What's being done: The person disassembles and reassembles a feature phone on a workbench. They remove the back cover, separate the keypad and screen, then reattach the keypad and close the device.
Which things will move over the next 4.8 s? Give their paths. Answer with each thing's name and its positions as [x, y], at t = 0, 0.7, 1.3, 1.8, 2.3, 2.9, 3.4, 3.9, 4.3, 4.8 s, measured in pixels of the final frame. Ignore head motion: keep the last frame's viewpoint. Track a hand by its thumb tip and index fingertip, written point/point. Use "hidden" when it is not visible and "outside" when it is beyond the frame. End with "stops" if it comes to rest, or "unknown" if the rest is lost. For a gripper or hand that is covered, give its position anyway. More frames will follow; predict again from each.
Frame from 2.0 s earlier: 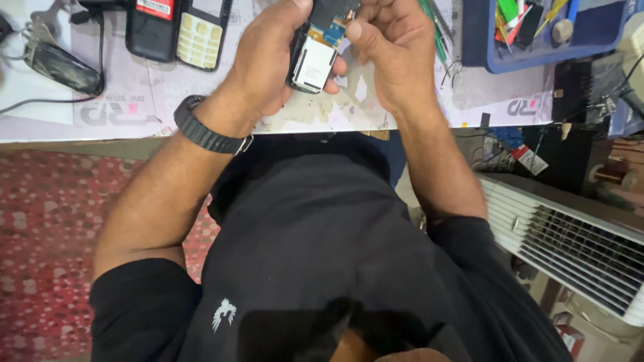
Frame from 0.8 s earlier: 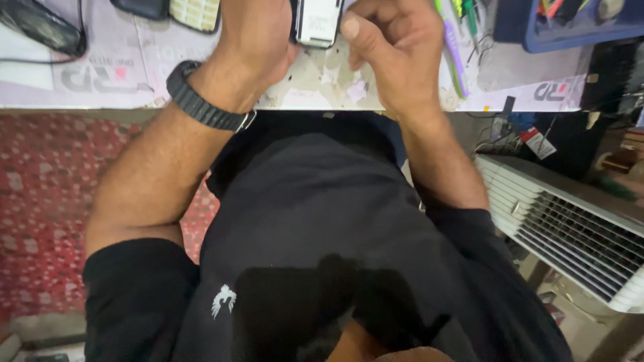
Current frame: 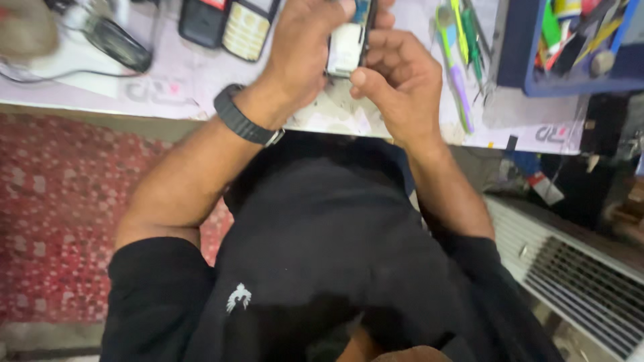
partly disassembled black feature phone: [352, 22] [362, 37] [365, 43] [363, 45] [361, 49] [361, 49] [365, 48] [363, 49] stops
left hand: [343, 9]/[367, 6] [364, 35]/[373, 12] [368, 33]/[373, 23] [366, 28]/[376, 37] [363, 31]/[371, 40] [360, 26]/[365, 38] [365, 23]/[377, 36] [356, 23]/[360, 33] stops
right hand: [355, 72]/[363, 40] [382, 21]/[388, 12] [390, 29]/[390, 28] [385, 27]/[383, 29] [388, 28]/[381, 30] [387, 36]/[385, 31] [391, 33]/[386, 31] [396, 34]/[390, 30] [392, 40]/[389, 34] [390, 41]/[390, 33]

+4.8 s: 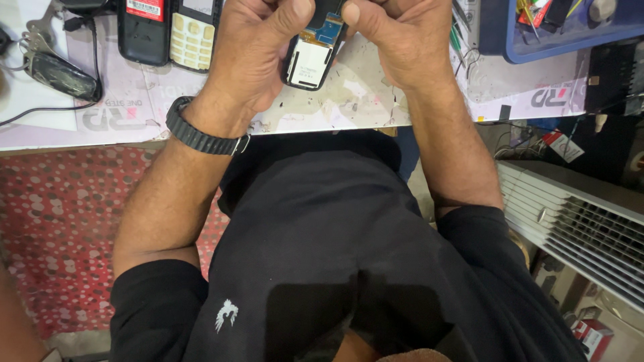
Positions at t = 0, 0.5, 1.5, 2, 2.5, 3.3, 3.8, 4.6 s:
partly disassembled black feature phone: [319, 33] [321, 33] [326, 32] [326, 30] [327, 29] [338, 37] [333, 34] [327, 47]
left hand: [302, 2]/[315, 9] [320, 14]/[315, 27] [324, 26]/[323, 6] [323, 26]/[328, 9] [326, 25]/[328, 2] [335, 39]/[336, 15] [326, 34]/[325, 3] [319, 20]/[298, 46]
right hand: [349, 12]/[348, 3] [350, 16]/[357, 7] [354, 16]/[355, 9] [355, 10]/[354, 4] [354, 22]/[359, 1] [352, 41]/[362, 18] [356, 36]/[357, 7] [341, 19]/[345, 16]

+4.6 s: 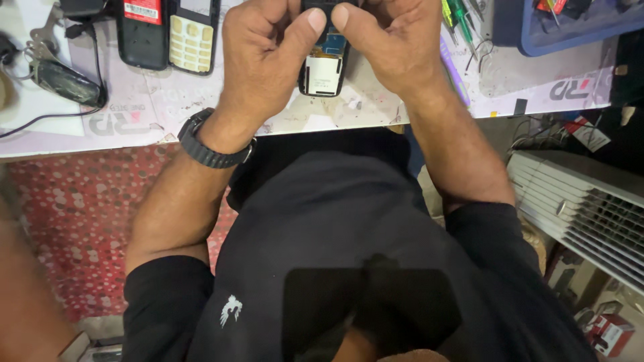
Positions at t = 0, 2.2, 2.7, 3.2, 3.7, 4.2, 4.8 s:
partly disassembled black feature phone: [326, 42] [307, 48] [305, 46] [296, 31] [292, 11] stops
right hand: [340, 13]/[343, 10] [331, 86]/[331, 56] [331, 78]/[324, 48] [330, 70]/[320, 47] [323, 30]/[319, 16] [309, 71]/[310, 34] [316, 71]/[309, 44]

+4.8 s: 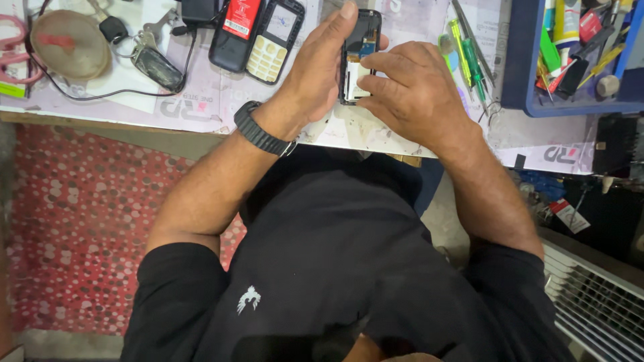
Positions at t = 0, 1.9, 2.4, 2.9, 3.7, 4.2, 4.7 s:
partly disassembled black feature phone: [360, 56] [363, 78] [363, 81] [365, 81] [385, 78] [381, 82] [387, 83]
right hand: [363, 105]/[367, 83] [394, 67]/[391, 80] [380, 74]/[378, 80] [379, 75]/[377, 82] [404, 64]/[404, 77] [394, 71]/[391, 76] [406, 66]/[401, 83]

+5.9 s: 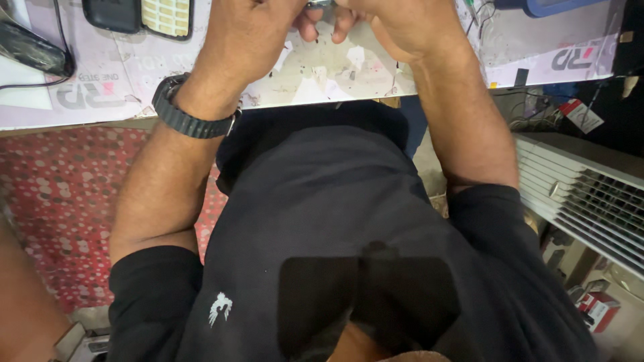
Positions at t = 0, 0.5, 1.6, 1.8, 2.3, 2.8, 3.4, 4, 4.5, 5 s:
partly disassembled black feature phone: [320, 2] [323, 4] [327, 6] [327, 8] [323, 9] outside outside outside outside outside
left hand: outside outside/[315, 6] outside/[310, 7] outside/[312, 6] outside/[307, 2] outside outside outside outside outside
right hand: outside/[339, 3] [341, 5]/[339, 9] outside/[338, 0] outside/[337, 6] outside/[344, 8] outside outside outside outside outside

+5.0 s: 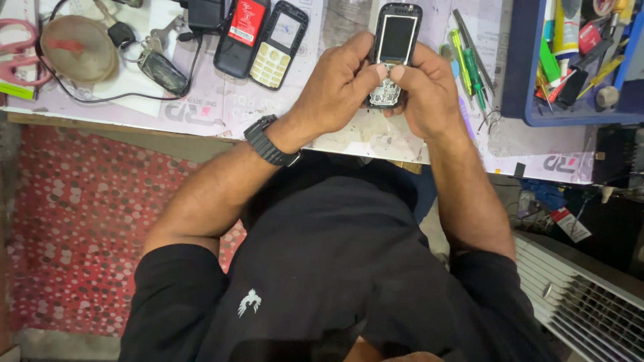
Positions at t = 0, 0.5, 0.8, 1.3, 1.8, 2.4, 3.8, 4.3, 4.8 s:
partly disassembled black feature phone: [393, 55] [387, 58] [389, 58] [393, 59] [394, 58] [392, 58] [369, 90] [378, 88] [377, 86]
left hand: [381, 68]/[374, 67] [383, 68]/[372, 67] [382, 68]/[374, 66] [381, 73]/[378, 64] [380, 71]/[376, 66] [379, 69]/[373, 64] [370, 71]/[372, 89] [368, 79]/[366, 92] [368, 80]/[369, 88]
right hand: [396, 69]/[383, 59] [392, 73]/[376, 61] [390, 71]/[377, 63] [392, 72]/[382, 63] [394, 69]/[383, 60] [386, 84]/[379, 55] [381, 89]/[383, 100] [391, 93]/[388, 95] [390, 88]/[389, 96]

